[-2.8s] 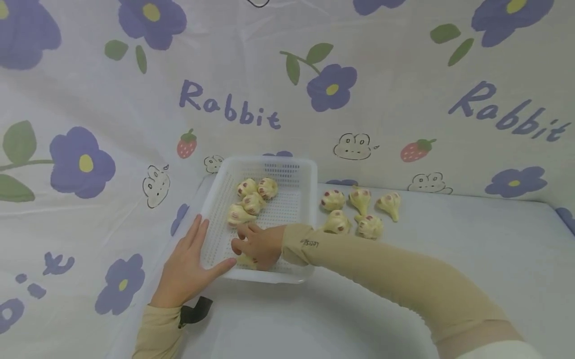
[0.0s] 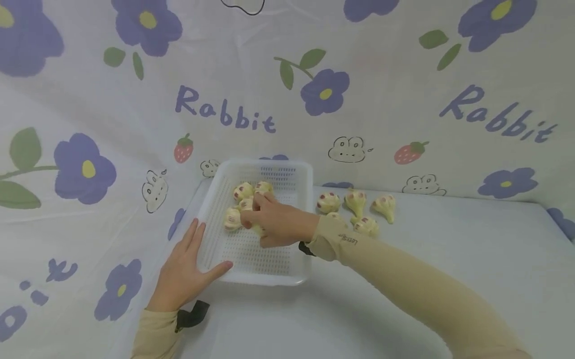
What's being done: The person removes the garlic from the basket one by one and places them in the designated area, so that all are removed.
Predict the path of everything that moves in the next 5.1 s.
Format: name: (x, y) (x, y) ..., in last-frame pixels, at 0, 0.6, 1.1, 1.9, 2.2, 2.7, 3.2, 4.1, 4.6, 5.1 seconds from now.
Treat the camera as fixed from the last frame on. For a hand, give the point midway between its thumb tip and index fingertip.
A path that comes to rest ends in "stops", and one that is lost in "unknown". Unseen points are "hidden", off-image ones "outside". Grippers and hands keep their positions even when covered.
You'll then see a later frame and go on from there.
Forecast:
garlic bulb with purple marks: (258, 228) (291, 221) (323, 217) (388, 214) (410, 215) (401, 225) (396, 233) (392, 234) stops
right hand: (264, 229) (293, 221) (320, 216) (375, 213) (393, 213) (390, 223) (385, 229) (380, 231) (383, 224) (387, 215)

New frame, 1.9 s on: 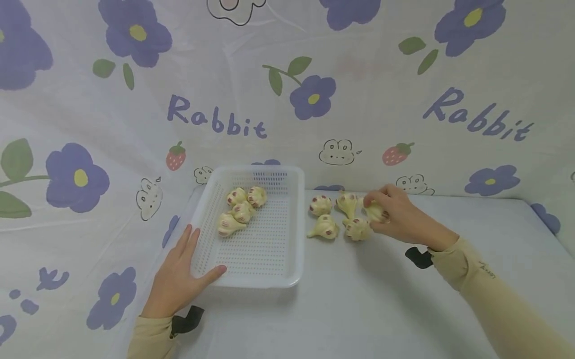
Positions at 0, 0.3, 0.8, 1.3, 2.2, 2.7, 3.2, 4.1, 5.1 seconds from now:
garlic bulb with purple marks: (377, 213) (398, 214) (390, 224) (387, 232) stops
right hand: (366, 213) (383, 213) (381, 223) (377, 229) (372, 232) (375, 224) (377, 215) (338, 208) (285, 206)

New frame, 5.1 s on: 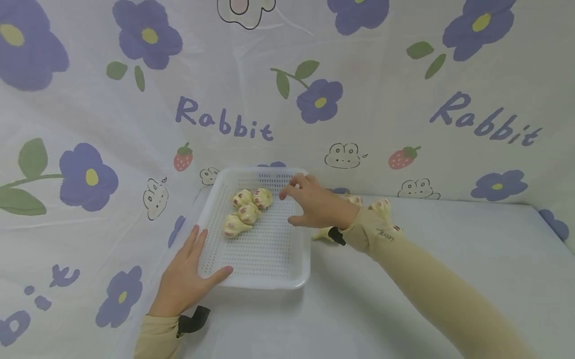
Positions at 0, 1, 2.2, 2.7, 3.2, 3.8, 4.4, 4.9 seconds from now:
garlic bulb with purple marks: (234, 226) (234, 226) (228, 228) (227, 235) (227, 239) (227, 237) (226, 235) (234, 232)
right hand: (292, 208) (251, 212) (234, 227) (237, 232) (240, 237) (238, 234) (236, 230) (243, 228)

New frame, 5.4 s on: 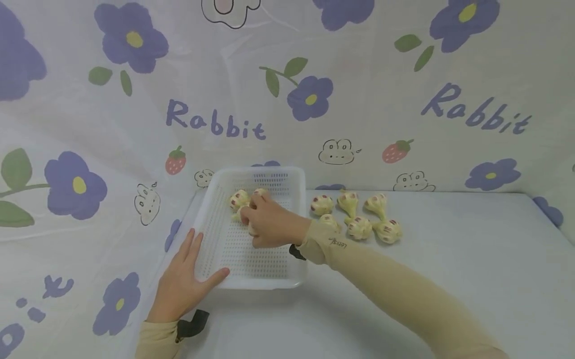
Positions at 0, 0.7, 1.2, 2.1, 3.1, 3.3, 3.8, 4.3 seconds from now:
garlic bulb with purple marks: (252, 229) (294, 227) (316, 226) (314, 250) (313, 254) (313, 254) (320, 253) (320, 253)
right hand: (261, 226) (298, 226) (317, 226) (316, 243) (315, 247) (315, 247) (317, 239) (325, 223)

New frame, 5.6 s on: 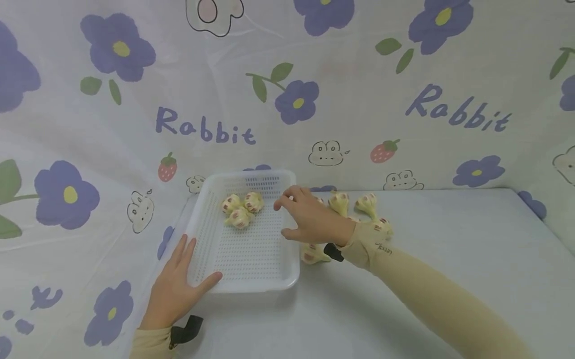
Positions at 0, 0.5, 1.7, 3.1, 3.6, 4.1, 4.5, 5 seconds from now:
garlic bulb with purple marks: (239, 217) (239, 217) (233, 218) (235, 228) (236, 230) (236, 230) (235, 229) (233, 222)
right hand: (285, 218) (262, 214) (243, 210) (242, 219) (244, 222) (245, 222) (243, 220) (241, 216)

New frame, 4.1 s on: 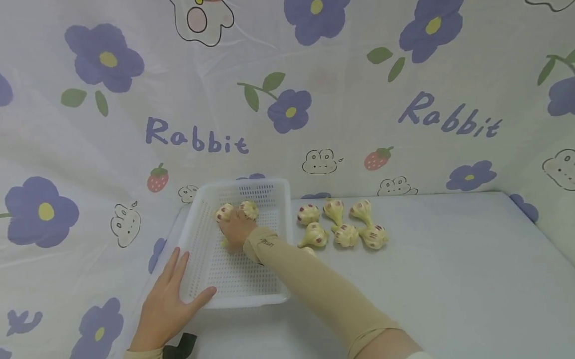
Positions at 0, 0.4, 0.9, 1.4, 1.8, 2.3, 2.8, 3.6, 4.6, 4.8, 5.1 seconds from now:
garlic bulb with purple marks: (230, 240) (230, 240) (227, 233) (229, 232) (244, 232) (278, 227) (312, 233) (343, 246) (343, 263) stops
right hand: (239, 232) (237, 230) (235, 226) (239, 228) (252, 230) (286, 225) (316, 231) (343, 243) (343, 257) stops

